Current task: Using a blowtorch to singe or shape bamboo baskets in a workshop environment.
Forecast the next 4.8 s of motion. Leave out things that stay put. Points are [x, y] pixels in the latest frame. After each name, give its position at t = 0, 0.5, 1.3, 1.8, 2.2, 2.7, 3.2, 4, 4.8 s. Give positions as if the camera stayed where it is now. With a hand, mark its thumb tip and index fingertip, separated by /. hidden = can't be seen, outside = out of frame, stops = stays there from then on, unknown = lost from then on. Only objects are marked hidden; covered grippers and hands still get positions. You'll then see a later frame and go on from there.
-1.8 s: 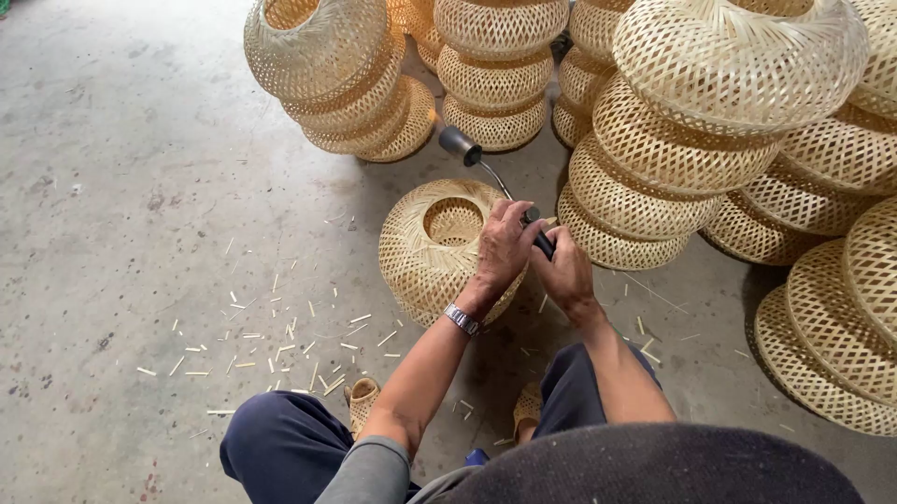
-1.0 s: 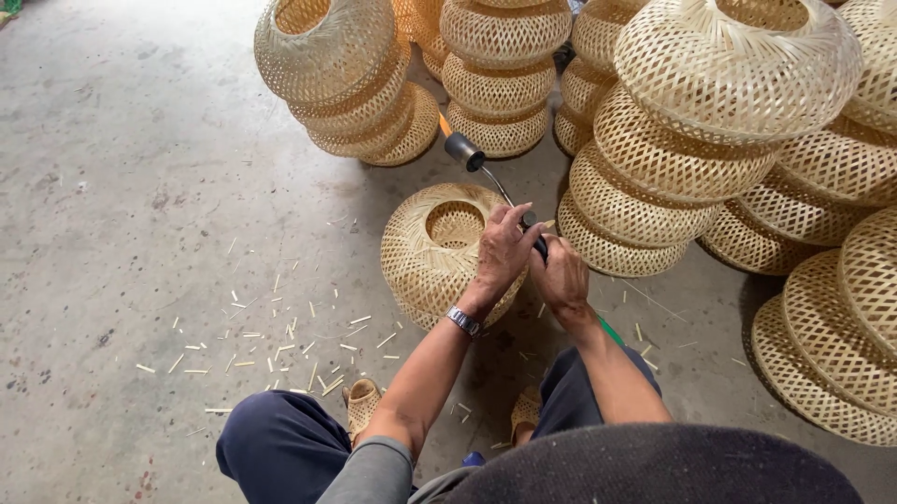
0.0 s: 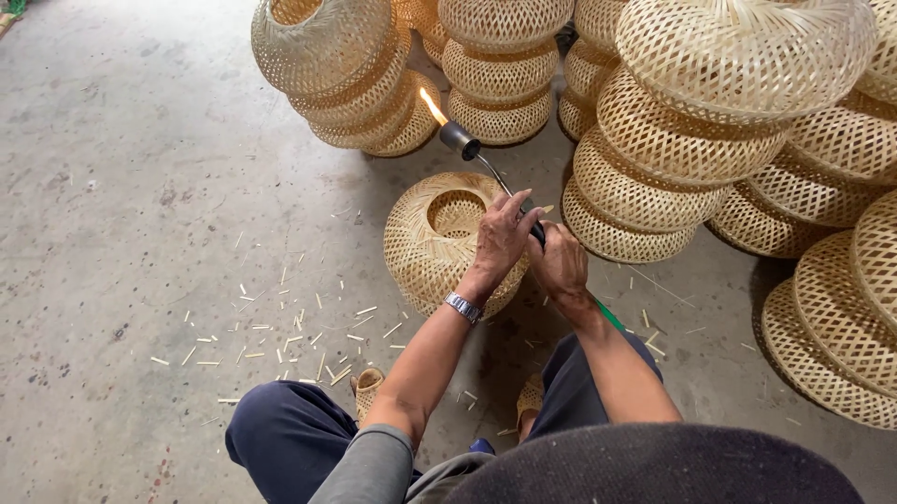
gas blowtorch with black handle and green hose: [506, 189] [507, 190] [506, 189] [517, 206] [513, 205] [560, 209] [569, 232] [557, 242] [515, 247]
left hand: [539, 211]/[527, 188] [539, 211]/[528, 193] [540, 211]/[529, 190] [454, 294]/[452, 269] [395, 292]/[388, 271] [376, 271]/[365, 249] [375, 269]/[363, 247] [371, 267]/[357, 245] [368, 268]/[351, 248]
right hand: [528, 235]/[541, 225] [527, 235]/[540, 228] [528, 235]/[541, 227] [537, 238]/[552, 234] [536, 227]/[548, 224] [583, 233]/[593, 234] [597, 263]/[611, 258] [587, 274]/[596, 262] [549, 272]/[567, 263]

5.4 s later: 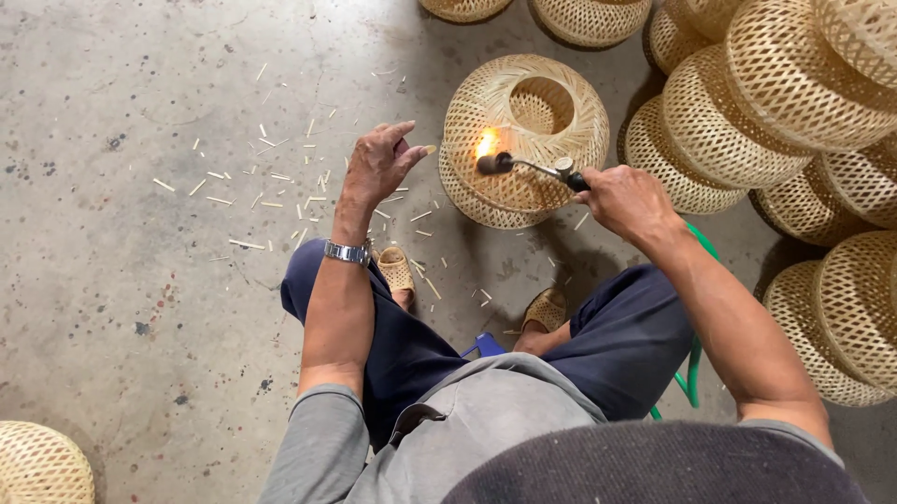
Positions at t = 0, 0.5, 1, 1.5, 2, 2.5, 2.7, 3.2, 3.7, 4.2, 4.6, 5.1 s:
gas blowtorch with black handle and green hose: [541, 168] [516, 136] [478, 119] [505, 82] [528, 65] [555, 33] [569, 31] [595, 36] [625, 56] [658, 82] [663, 130] [662, 166]
left hand: [426, 151]/[411, 122] [423, 153]/[407, 122] [418, 152]/[401, 121] [419, 154]/[402, 122] [422, 160]/[406, 128] [424, 162]/[409, 129] [425, 163]/[412, 129] [430, 166]/[419, 133] [433, 166]/[423, 134] stops
right hand: [574, 195]/[595, 190] [545, 153]/[565, 149] [508, 118]/[515, 125] [539, 81]/[549, 85] [542, 88]/[579, 73] [573, 41]/[601, 48] [587, 40]/[621, 47] [609, 51]/[637, 63] [641, 68]/[668, 84] [678, 94]/[695, 112] [681, 155]/[689, 164] [686, 194]/[691, 199]

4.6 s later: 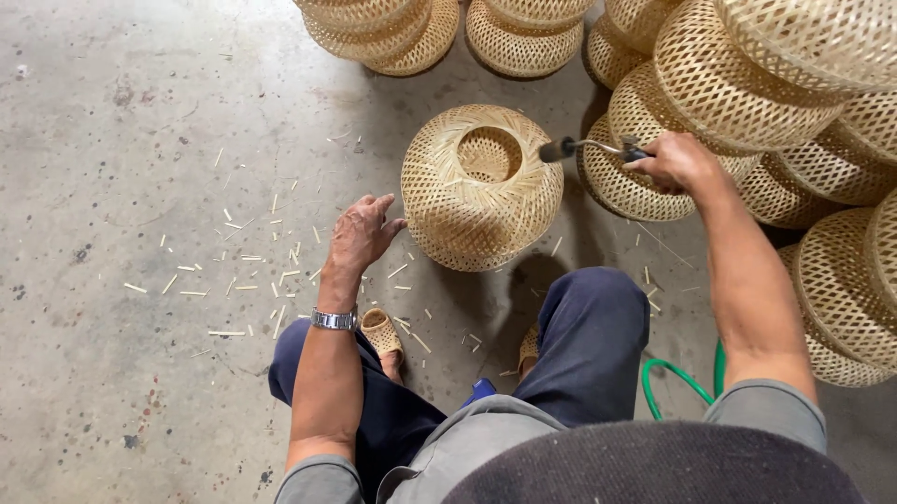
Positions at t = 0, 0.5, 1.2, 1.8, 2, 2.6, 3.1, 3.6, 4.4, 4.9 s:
gas blowtorch with black handle and green hose: [608, 148] [614, 182] [542, 149] [528, 171] [527, 162] [523, 161] [502, 157] [494, 199] [472, 200] [472, 204]
round woven bamboo basket: [482, 181] [482, 181] [482, 181] [482, 181] [482, 181] [466, 170] [432, 117] [435, 132] [453, 150] [443, 153]
left hand: [403, 225]/[390, 196] [403, 226]/[390, 195] [408, 233]/[397, 204] [435, 247]/[428, 222] [470, 244]/[467, 216] [492, 208]/[488, 191] [460, 209]/[452, 199] [418, 221]/[408, 214] [423, 247]/[422, 241] [423, 250]/[422, 243]
right hand: [629, 169]/[639, 176] [641, 205]/[648, 208] [565, 173]/[577, 179] [552, 195]/[563, 188] [545, 192]/[559, 183] [561, 198]/[559, 171] [533, 172]/[540, 176] [531, 206]/[531, 198] [505, 224]/[514, 213] [510, 228]/[505, 212]

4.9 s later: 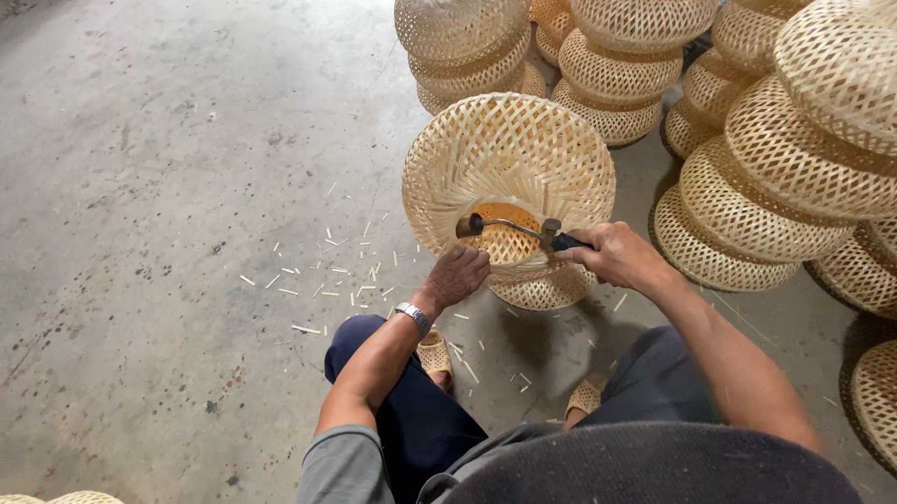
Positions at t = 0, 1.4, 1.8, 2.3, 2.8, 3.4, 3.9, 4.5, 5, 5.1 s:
gas blowtorch with black handle and green hose: [528, 231] [521, 219] [513, 229] [502, 235] [482, 202] [497, 192] [512, 200] [516, 224] [522, 196] [528, 201]
round woven bamboo basket: [509, 188] [483, 212] [457, 245] [442, 261] [419, 229] [425, 191] [439, 193] [453, 186] [474, 181] [473, 180]
left hand: [480, 276]/[481, 269] [491, 275]/[485, 256] [490, 267]/[479, 249] [510, 283]/[494, 255] [506, 273]/[501, 256] [476, 270]/[469, 259] [478, 266]/[483, 243] [481, 265]/[495, 239] [482, 270]/[500, 244] [480, 270]/[500, 245]
right hand: [561, 255]/[558, 242] [551, 254]/[547, 242] [539, 262]/[538, 247] [549, 268]/[541, 240] [515, 221]/[521, 217] [530, 210]/[532, 210] [549, 214]/[551, 213] [539, 246]/[554, 241] [555, 224]/[562, 205] [572, 220]/[569, 208]

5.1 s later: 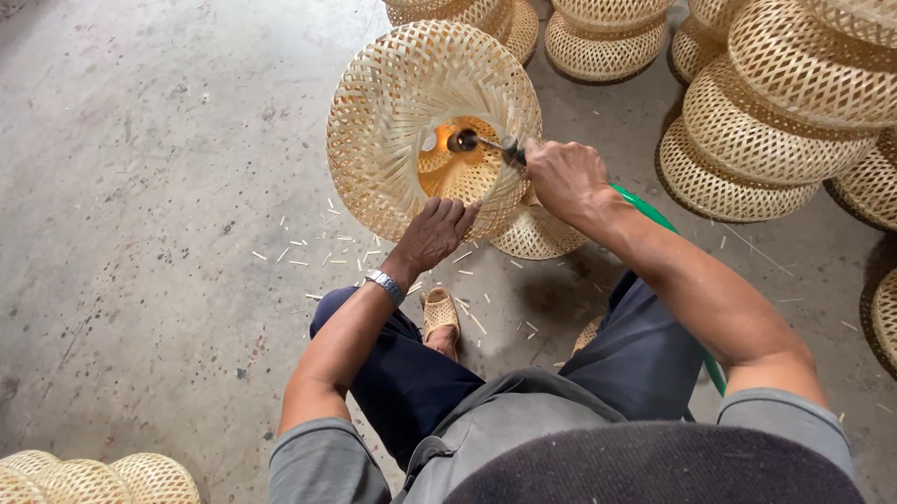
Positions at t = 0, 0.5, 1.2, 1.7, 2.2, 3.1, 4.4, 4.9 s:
gas blowtorch with black handle and green hose: [496, 147] [482, 174] [533, 161] [509, 147] [507, 175] [589, 151] [515, 165] [495, 171]
round woven bamboo basket: [435, 132] [455, 129] [454, 139] [468, 195] [430, 190] [433, 185] [428, 143] [446, 143]
left hand: [458, 227]/[474, 198] [463, 232]/[483, 206] [478, 229]/[485, 207] [505, 259]/[509, 211] [495, 225]/[487, 220] [464, 261]/[474, 220] [470, 236]/[465, 225] [464, 239]/[479, 214]
right hand: [545, 161]/[541, 149] [512, 194]/[513, 187] [578, 172]/[582, 176] [561, 166]/[546, 141] [551, 184]/[552, 179] [616, 200]/[630, 169] [554, 175]/[558, 173] [525, 203]/[526, 185]

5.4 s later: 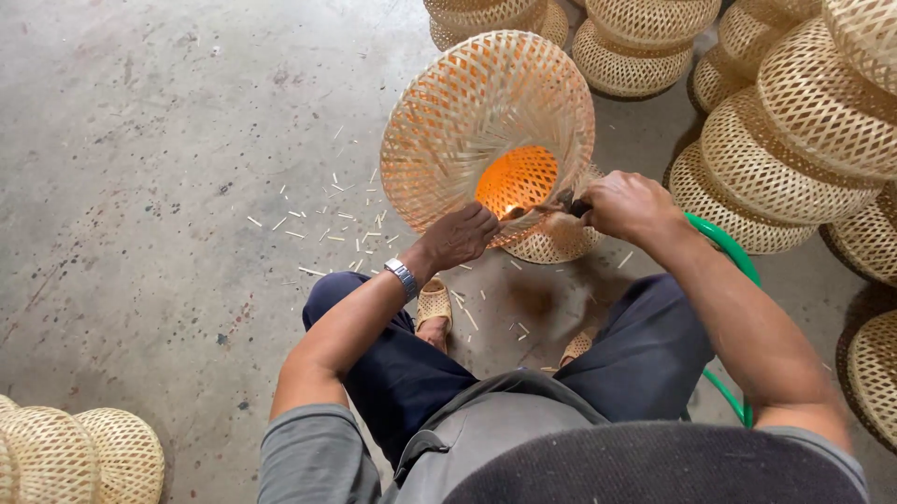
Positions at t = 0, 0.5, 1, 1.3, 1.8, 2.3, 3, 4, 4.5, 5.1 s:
gas blowtorch with black handle and green hose: [549, 207] [542, 178] [563, 156] [539, 205] [659, 177] [638, 197] [561, 226] [561, 229] [541, 230] [556, 228]
round woven bamboo basket: [486, 140] [504, 149] [481, 149] [453, 155] [420, 109] [397, 72] [402, 147] [378, 127] stops
left hand: [480, 237]/[501, 217] [484, 243]/[511, 224] [501, 237]/[510, 216] [496, 241]/[488, 231] [445, 215]/[460, 187] [437, 190]/[415, 139] [356, 143]/[379, 126] [315, 151]/[330, 127] [334, 157]/[352, 143] [304, 153]/[337, 129]
right hand: [585, 217]/[589, 205] [572, 213]/[566, 196] [583, 197]/[595, 169] [580, 221]/[586, 211] [678, 249]/[695, 223] [660, 272]/[676, 247] [598, 274]/[603, 246] [595, 281]/[605, 253] [577, 278]/[582, 247] [591, 278]/[599, 249]

